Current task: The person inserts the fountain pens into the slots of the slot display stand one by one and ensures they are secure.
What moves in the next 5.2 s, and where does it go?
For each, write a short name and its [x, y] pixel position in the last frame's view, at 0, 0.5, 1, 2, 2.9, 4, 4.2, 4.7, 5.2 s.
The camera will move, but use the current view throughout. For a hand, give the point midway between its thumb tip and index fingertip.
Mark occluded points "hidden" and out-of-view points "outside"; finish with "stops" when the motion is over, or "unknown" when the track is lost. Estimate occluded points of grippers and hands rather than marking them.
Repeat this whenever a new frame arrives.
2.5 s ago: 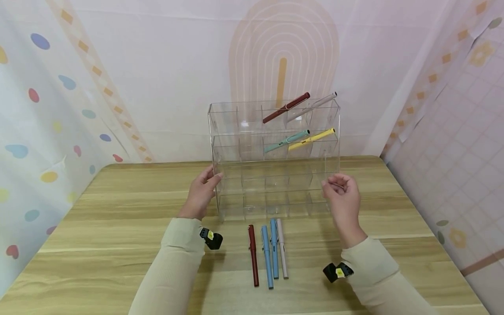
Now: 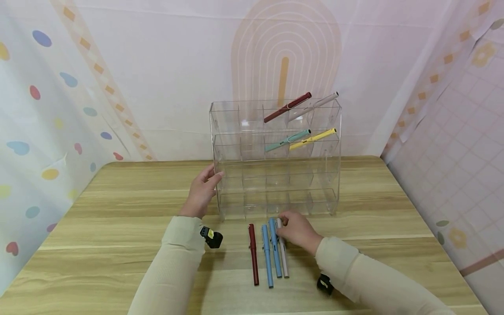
pale pink fountain pen: [283, 249] [286, 248] [289, 249] [295, 219] [301, 177] [296, 166] [292, 168] [289, 169] [288, 171]
right hand: [266, 224] [266, 225] [268, 222] [286, 192] [307, 161] [303, 159] [299, 161] [292, 164] [289, 166]

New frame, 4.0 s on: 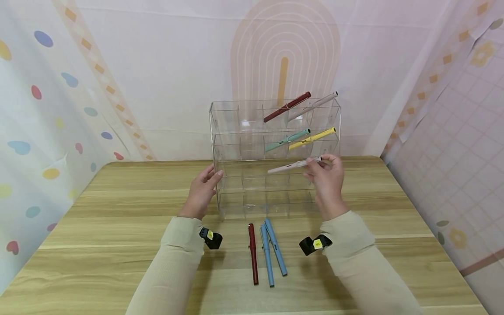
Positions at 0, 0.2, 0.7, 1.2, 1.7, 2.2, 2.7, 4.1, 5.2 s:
right hand: [303, 159] [298, 160] [292, 163] [288, 165] [289, 166] [295, 169] [293, 194] [258, 223] [255, 225]

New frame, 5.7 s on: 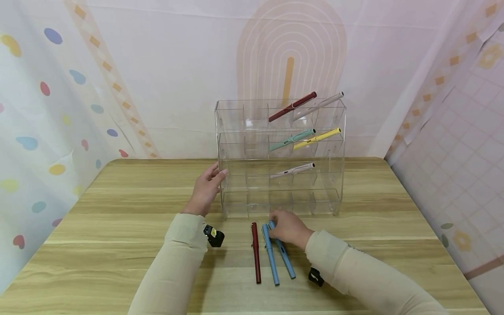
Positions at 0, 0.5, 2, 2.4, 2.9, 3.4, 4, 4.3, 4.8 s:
blue fountain pen: [283, 250] [285, 252] [297, 223] [317, 196] [336, 172] [341, 160] [328, 164] [321, 165] [316, 170]
right hand: [258, 227] [258, 227] [290, 192] [316, 173] [343, 158] [348, 151] [329, 158] [324, 160] [319, 164]

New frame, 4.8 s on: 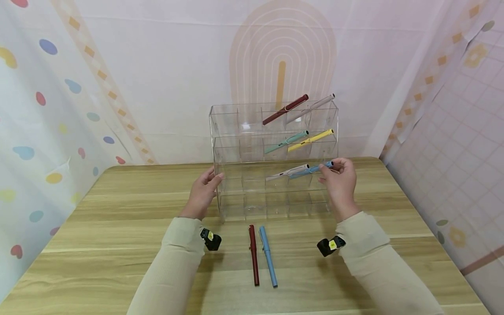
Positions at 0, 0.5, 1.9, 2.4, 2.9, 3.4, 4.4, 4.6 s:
right hand: [313, 165] [313, 166] [274, 212] [258, 223] [252, 228] stops

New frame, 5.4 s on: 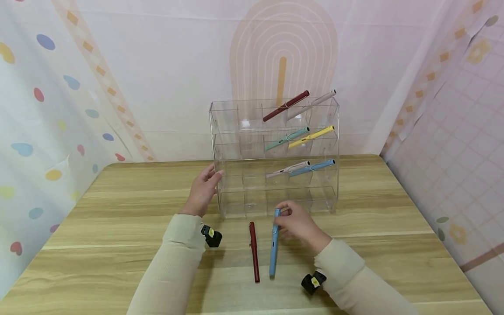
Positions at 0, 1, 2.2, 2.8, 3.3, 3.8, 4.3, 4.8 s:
blue fountain pen: [274, 243] [292, 199] [291, 194] [289, 197] stops
right hand: [263, 214] [299, 185] [296, 189] [291, 191] [289, 192] [290, 194] [293, 197] [286, 211]

